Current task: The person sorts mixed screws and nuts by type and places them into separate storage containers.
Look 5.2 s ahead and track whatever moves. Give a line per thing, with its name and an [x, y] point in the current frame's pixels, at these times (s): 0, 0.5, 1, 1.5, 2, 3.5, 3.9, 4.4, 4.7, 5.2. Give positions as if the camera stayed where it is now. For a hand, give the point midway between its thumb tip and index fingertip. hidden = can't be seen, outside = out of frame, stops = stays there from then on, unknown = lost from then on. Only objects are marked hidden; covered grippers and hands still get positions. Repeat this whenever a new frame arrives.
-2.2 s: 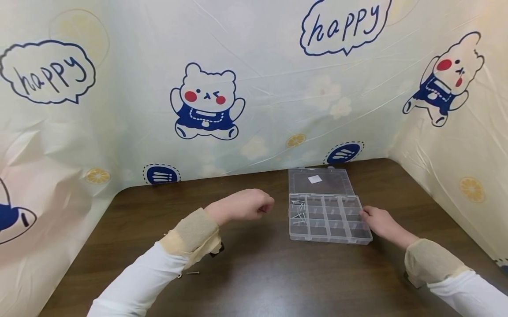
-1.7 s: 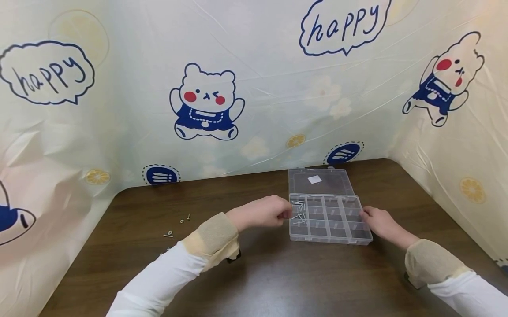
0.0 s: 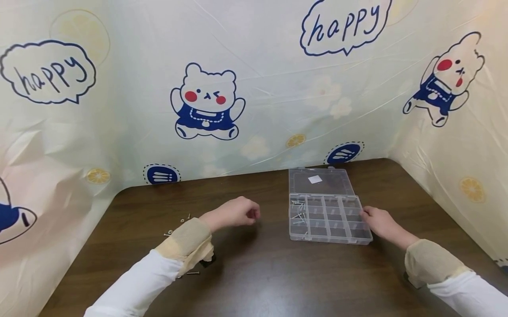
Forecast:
left hand: [248, 220] [217, 225] [199, 229] [183, 239] [176, 242] [198, 234] [216, 228] [243, 224] [260, 222] [285, 221]

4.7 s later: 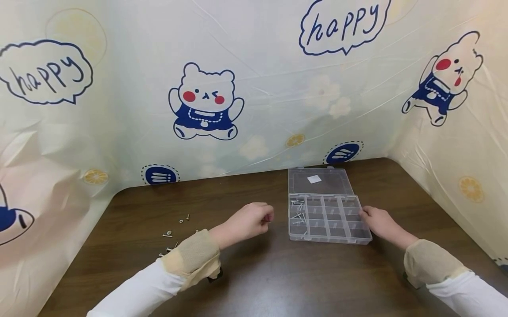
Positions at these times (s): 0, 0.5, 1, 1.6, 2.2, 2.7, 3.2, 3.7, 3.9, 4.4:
left hand: [259, 223] [285, 221] [291, 223] [272, 221] [245, 216] [215, 215] [192, 215] [174, 224] [168, 229] [162, 235]

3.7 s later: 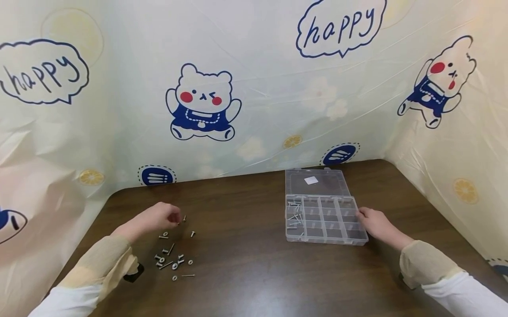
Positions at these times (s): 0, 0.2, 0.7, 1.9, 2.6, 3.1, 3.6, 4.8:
left hand: [170, 225] [164, 230] [158, 237] [163, 233] [188, 222] [212, 220] [234, 218] [276, 220]

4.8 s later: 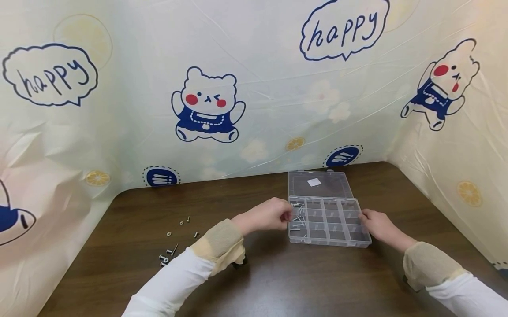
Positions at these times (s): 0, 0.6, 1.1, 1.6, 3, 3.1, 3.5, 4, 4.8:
left hand: [279, 222] [292, 224] [290, 229] [275, 229] [207, 221] [203, 220] [194, 214] [186, 216] [180, 220]

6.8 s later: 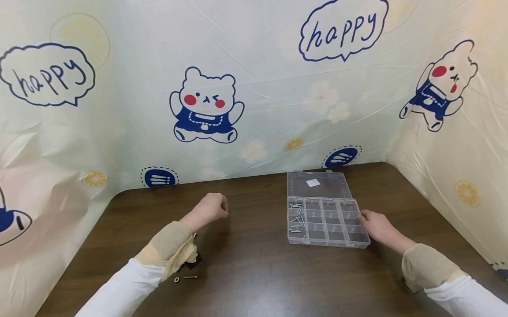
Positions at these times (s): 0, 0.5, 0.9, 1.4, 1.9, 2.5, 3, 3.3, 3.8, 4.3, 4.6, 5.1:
left hand: [216, 214] [234, 213] [252, 211] [271, 215] [293, 218] [307, 225] [298, 226] [287, 229] [263, 229] [240, 229] [228, 236] [209, 251]

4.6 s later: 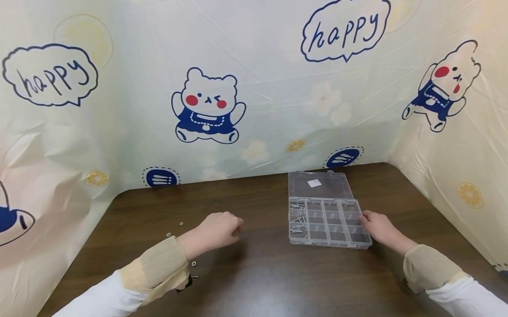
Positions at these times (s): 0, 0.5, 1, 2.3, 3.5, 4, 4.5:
left hand: [229, 236] [211, 251] [195, 272] [197, 266] [254, 244] [274, 233] [295, 222]

